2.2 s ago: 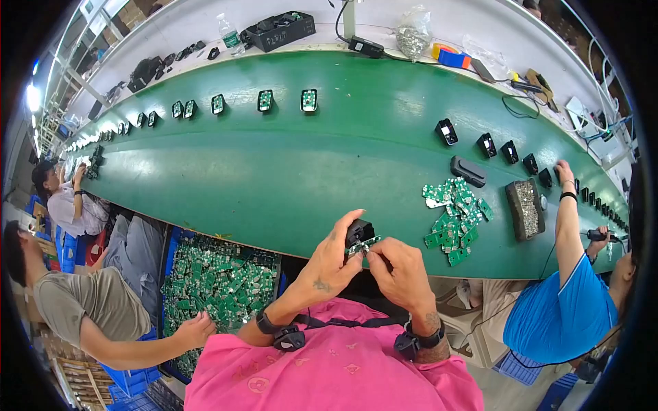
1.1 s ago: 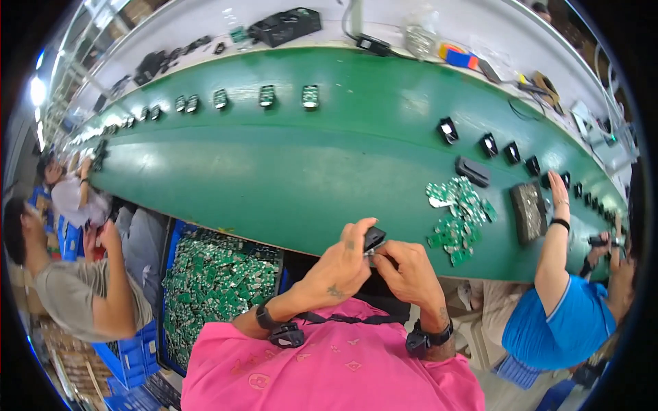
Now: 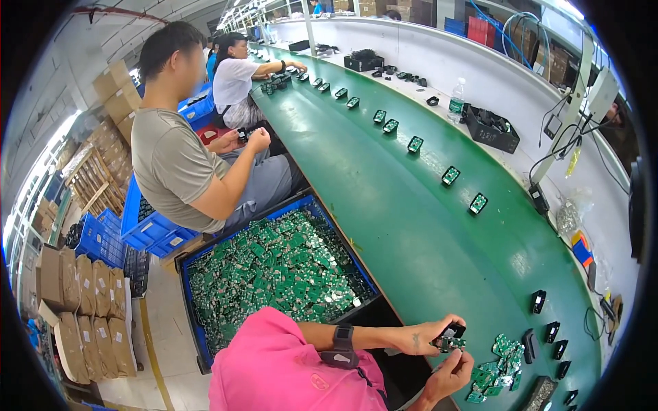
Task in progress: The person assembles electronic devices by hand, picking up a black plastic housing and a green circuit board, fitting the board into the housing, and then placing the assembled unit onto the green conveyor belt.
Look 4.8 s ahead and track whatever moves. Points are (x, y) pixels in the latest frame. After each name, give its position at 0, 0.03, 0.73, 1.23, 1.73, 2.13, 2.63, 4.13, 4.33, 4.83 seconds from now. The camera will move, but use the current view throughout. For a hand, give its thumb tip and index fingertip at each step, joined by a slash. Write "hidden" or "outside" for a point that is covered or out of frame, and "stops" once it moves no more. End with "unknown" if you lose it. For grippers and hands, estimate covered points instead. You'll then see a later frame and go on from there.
black plastic housing: (450, 334) (451, 334) (458, 341) (453, 333) (451, 334) (450, 337) (450, 336) (485, 208) stops
green circuit board: (452, 343) (453, 343) (454, 343) (449, 337) (449, 335) (448, 337) (450, 334) (485, 208) stops
black plastic housing: (538, 301) (538, 301) (538, 301) (538, 301) (538, 301) (538, 301) (538, 301) (534, 292) (532, 297) (471, 310)
left hand: (436, 355)/(463, 326) (438, 355)/(465, 326) (451, 345)/(474, 327) (441, 338)/(458, 319) (447, 330)/(457, 319) (447, 333)/(455, 324) (447, 332)/(457, 323) (521, 308)/(530, 269) (522, 305)/(527, 276) (452, 325)/(462, 295)
right hand: (459, 350)/(456, 353) (461, 351)/(456, 354) (454, 349)/(449, 354) (446, 343)/(443, 358) (451, 338)/(440, 346) (452, 340)/(439, 349) (452, 337)/(442, 343) (465, 335)/(468, 337) (476, 371)/(489, 375) (460, 354)/(472, 352)

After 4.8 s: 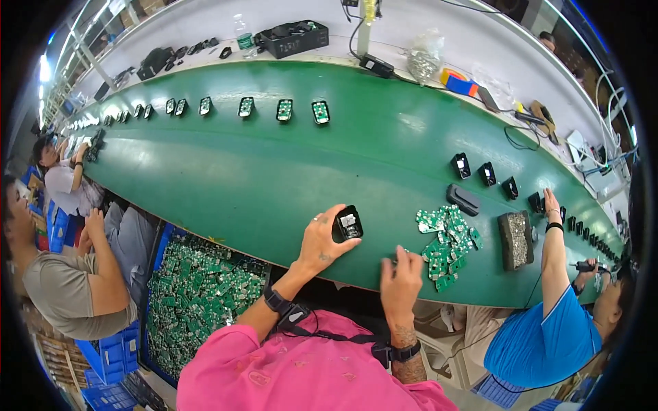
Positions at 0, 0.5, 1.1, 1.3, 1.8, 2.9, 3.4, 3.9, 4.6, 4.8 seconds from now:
black plastic housing: (349, 223) (341, 227) (346, 241) (350, 244) (354, 242) (342, 242) (344, 245) (342, 248) (348, 248) (350, 253)
green circuit board: (401, 254) (383, 255) (353, 248) (354, 246) (347, 250) (346, 254) (347, 256) (349, 260) (345, 250) (344, 253)
left hand: (356, 241)/(342, 207) (356, 243)/(339, 208) (358, 263)/(346, 222) (358, 264)/(347, 225) (353, 255)/(352, 227) (345, 261)/(344, 229) (343, 265)/(346, 232) (341, 266)/(351, 240) (347, 263)/(340, 230) (347, 269)/(342, 231)
right hand: (389, 260)/(399, 250) (387, 262)/(398, 258) (363, 248)/(370, 242) (364, 247)/(371, 241) (358, 253)/(359, 244) (357, 260)/(360, 260) (358, 266)/(361, 264) (354, 266)/(357, 265) (347, 254)/(352, 254) (347, 252)/(350, 255)

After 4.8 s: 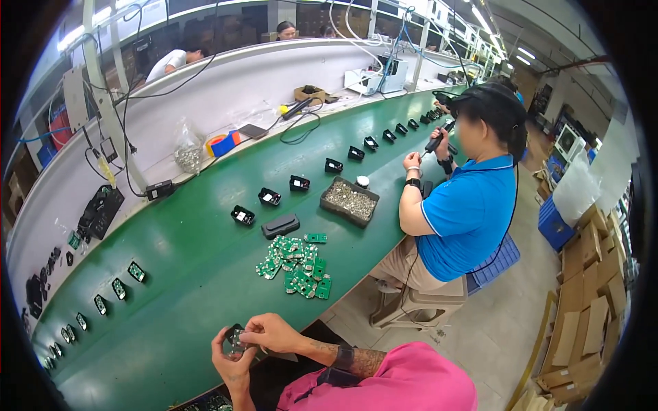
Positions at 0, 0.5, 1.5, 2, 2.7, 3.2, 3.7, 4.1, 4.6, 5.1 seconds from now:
black plastic housing: (234, 339) (233, 334) (221, 338) (220, 338) (156, 259) (144, 268) stops
green circuit board: (237, 341) (234, 336) (222, 340) (219, 337) (156, 258) (143, 267) stops
black plastic housing: (243, 215) (243, 215) (243, 215) (243, 215) (243, 215) (243, 215) (223, 252) (226, 283) (231, 292) (236, 296)
green circuit board: hidden hidden hidden hidden hidden hidden (276, 267) (238, 278) (241, 291) (242, 302)
left hand: (254, 348)/(226, 329) (255, 337)/(229, 320) (247, 341)/(234, 320) (238, 334)/(236, 321) (158, 258)/(157, 251) (243, 239)/(216, 221) (240, 262)/(215, 245) (248, 296)/(221, 270) (248, 302)/(229, 280) (252, 304)/(237, 288)
right hand: (242, 338)/(248, 338) (244, 334)/(252, 335) (244, 330)/(260, 330) (244, 327)/(238, 317) (251, 330)/(245, 319) (251, 311)/(248, 308) (273, 265)/(277, 259) (244, 268)/(249, 277) (249, 286)/(259, 287) (245, 297)/(243, 292)

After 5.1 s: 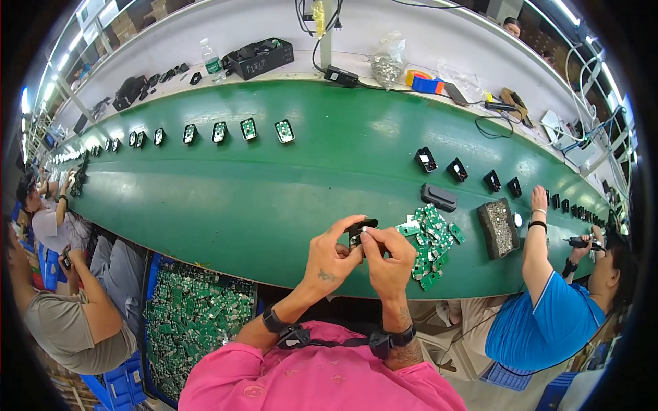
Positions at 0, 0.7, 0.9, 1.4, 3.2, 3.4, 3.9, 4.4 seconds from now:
black plastic housing: (362, 230) (355, 240) (353, 247) (347, 254) (360, 265) (367, 266) (347, 267) (347, 263)
green circuit board: (358, 237) (352, 250) (350, 256) (348, 262) (356, 282) (363, 280) (345, 267) (345, 263)
left hand: (360, 245)/(359, 219) (354, 255)/(358, 220) (353, 261)/(363, 227) (351, 264)/(367, 232) (350, 272)/(347, 244) (354, 266)/(358, 239) (347, 269)/(349, 240) (348, 264)/(351, 233)
right hand: (365, 236)/(367, 230) (370, 255)/(375, 252) (369, 261)/(374, 259) (368, 263)/(371, 260) (346, 274)/(351, 282) (366, 264)/(370, 271) (359, 254)/(367, 258) (359, 255)/(360, 233)

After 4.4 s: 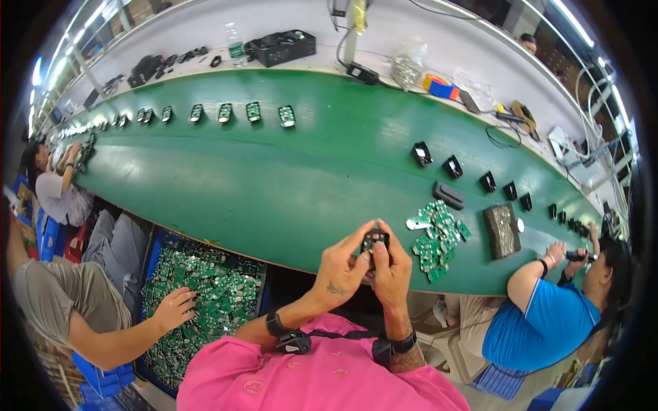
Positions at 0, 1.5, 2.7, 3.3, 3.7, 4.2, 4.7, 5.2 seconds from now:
black plastic housing: (375, 244) hidden (269, 109) stops
green circuit board: (374, 242) hidden (268, 108) stops
black plastic housing: (422, 153) (377, 189) (341, 216) (353, 228) (326, 223) (372, 225) (376, 235) (374, 239)
green circuit board: hidden hidden (367, 242) (365, 250) (363, 256) (363, 256) (396, 274) (379, 255)
left hand: (364, 252)/(369, 221) (393, 205)/(381, 177) (352, 241)/(337, 207) (355, 263)/(364, 239) (330, 252)/(331, 236) (373, 249)/(375, 232) (372, 258)/(378, 249) (368, 265)/(373, 261)
right hand: (375, 243)/(377, 222) (417, 224)/(414, 220) (377, 251)/(387, 242) (357, 255)/(356, 246) (361, 275)/(369, 251) (375, 275)/(362, 289) (403, 281)/(396, 289) (394, 256)/(388, 267)

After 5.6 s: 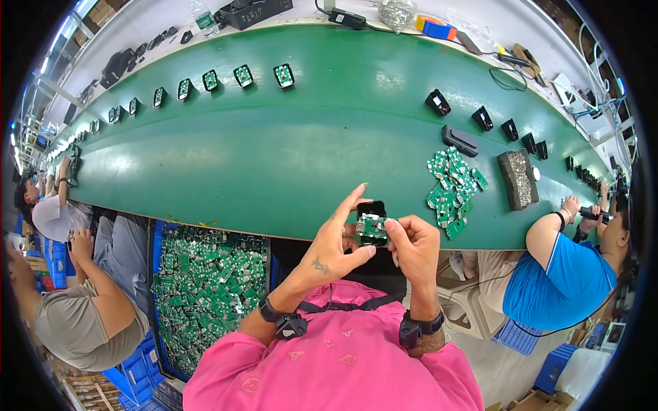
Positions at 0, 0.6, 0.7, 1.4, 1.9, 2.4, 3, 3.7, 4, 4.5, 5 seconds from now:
black plastic housing: (371, 219) (371, 214) (372, 214) (360, 201) (363, 204) (359, 206) (352, 216) (350, 215) (365, 209) (363, 212) (366, 207)
green circuit board: (373, 227) (353, 226) (353, 225) (358, 217) (363, 220) (366, 218) (361, 225) (363, 236) (374, 222) (366, 220) (369, 209)
left hand: (371, 237)/(370, 196) (367, 230)/(370, 200) (365, 230)/(368, 200) (354, 224)/(359, 186) (353, 229)/(364, 193) (356, 229)/(369, 195) (356, 241)/(349, 195) (350, 224)/(351, 194) (351, 222)/(357, 186) (353, 211)/(355, 189) (361, 206)/(365, 190)
right hand: (388, 222)/(388, 234) (367, 226)/(364, 217) (367, 226)/(364, 222) (372, 228)/(374, 226) (372, 231)/(374, 229) (370, 231)/(372, 230) (367, 224)/(372, 226) (360, 234)/(365, 238) (376, 220)/(381, 222) (372, 214)/(376, 206) (373, 206)/(374, 184)

